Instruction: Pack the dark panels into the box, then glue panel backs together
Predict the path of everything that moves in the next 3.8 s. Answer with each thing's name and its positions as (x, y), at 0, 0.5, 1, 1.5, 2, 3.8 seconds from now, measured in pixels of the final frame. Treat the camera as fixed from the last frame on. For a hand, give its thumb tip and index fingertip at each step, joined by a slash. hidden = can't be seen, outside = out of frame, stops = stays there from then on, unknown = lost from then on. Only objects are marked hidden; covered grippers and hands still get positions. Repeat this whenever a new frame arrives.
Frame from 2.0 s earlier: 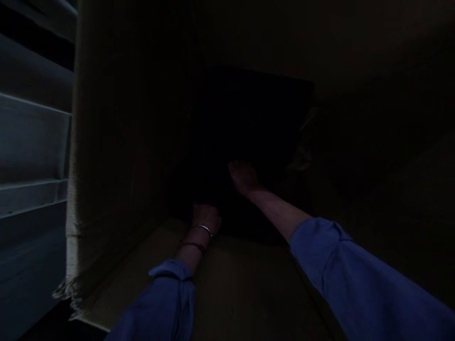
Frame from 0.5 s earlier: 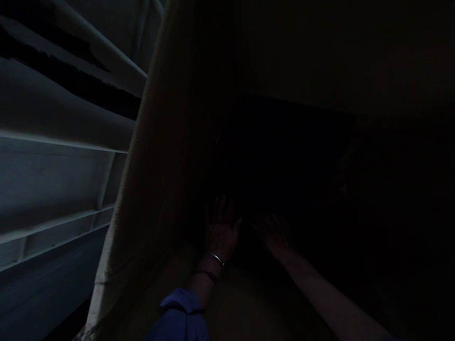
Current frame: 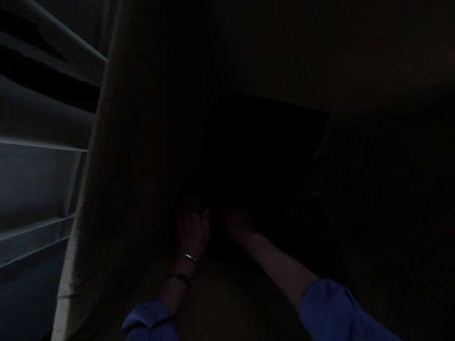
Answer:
stack of dark panels: (233, 230) (254, 227) (253, 228) (248, 230) (248, 232) (250, 235)
left hand: (206, 210)/(198, 197) (241, 204)/(241, 186) (241, 193)/(237, 174) (230, 199)/(229, 183) (246, 221)/(247, 202) (235, 232)/(242, 214)
right hand: (225, 214)/(221, 210) (299, 200)/(306, 186) (283, 194)/(297, 183) (283, 198)/(295, 187) (292, 219)/(285, 216) (276, 212)/(280, 205)

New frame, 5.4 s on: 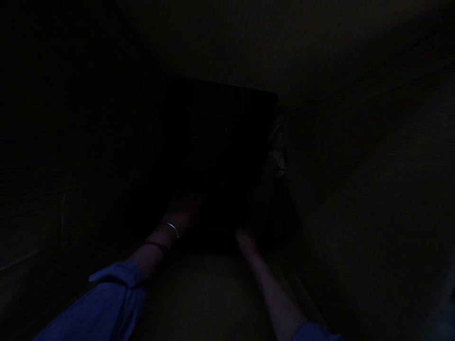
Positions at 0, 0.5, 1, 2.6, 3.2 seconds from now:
stack of dark panels: (212, 220) (211, 220) (201, 224) (200, 222) (197, 221)
left hand: (201, 215)/(204, 196) (189, 214)/(192, 193) (172, 210)/(174, 192) (159, 218)/(159, 211) (158, 216)/(158, 211)

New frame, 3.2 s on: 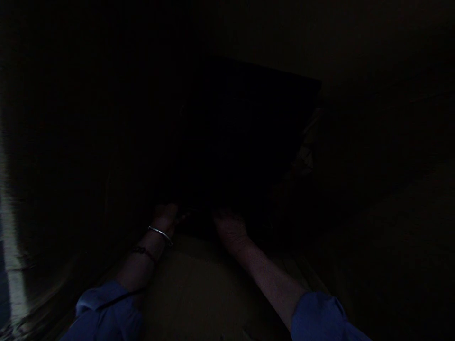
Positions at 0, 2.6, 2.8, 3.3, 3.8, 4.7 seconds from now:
left hand: (181, 202)/(180, 197) (185, 199)/(183, 199) (175, 193)/(164, 186) (197, 191)/(197, 177) (208, 205)/(211, 196) (193, 203)/(202, 196)

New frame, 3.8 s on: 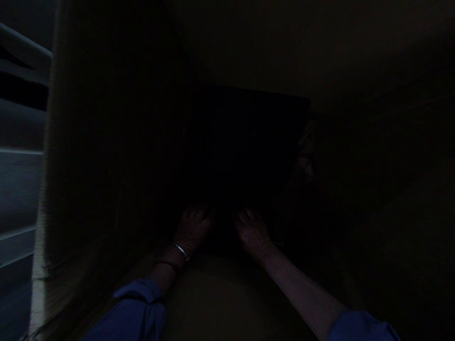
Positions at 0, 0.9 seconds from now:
left hand: (211, 218)/(213, 209) (196, 217)/(205, 209)

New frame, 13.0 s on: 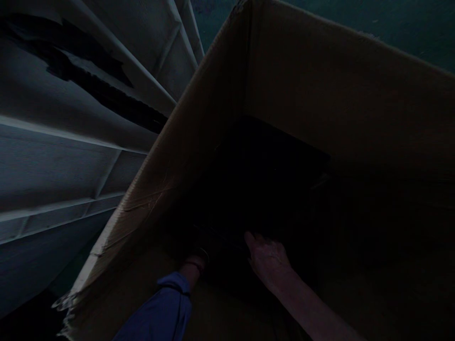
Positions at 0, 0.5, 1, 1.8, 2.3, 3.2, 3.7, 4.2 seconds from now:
stack of dark panels: (231, 246) (227, 250) (235, 238) (221, 241) (223, 240) (223, 231) (231, 241) (231, 236)
right hand: (256, 251)/(247, 240) (257, 250)/(245, 238) (261, 238)/(257, 223) (246, 241)/(240, 231) (257, 237)/(247, 228) (245, 229)/(239, 219) unknown

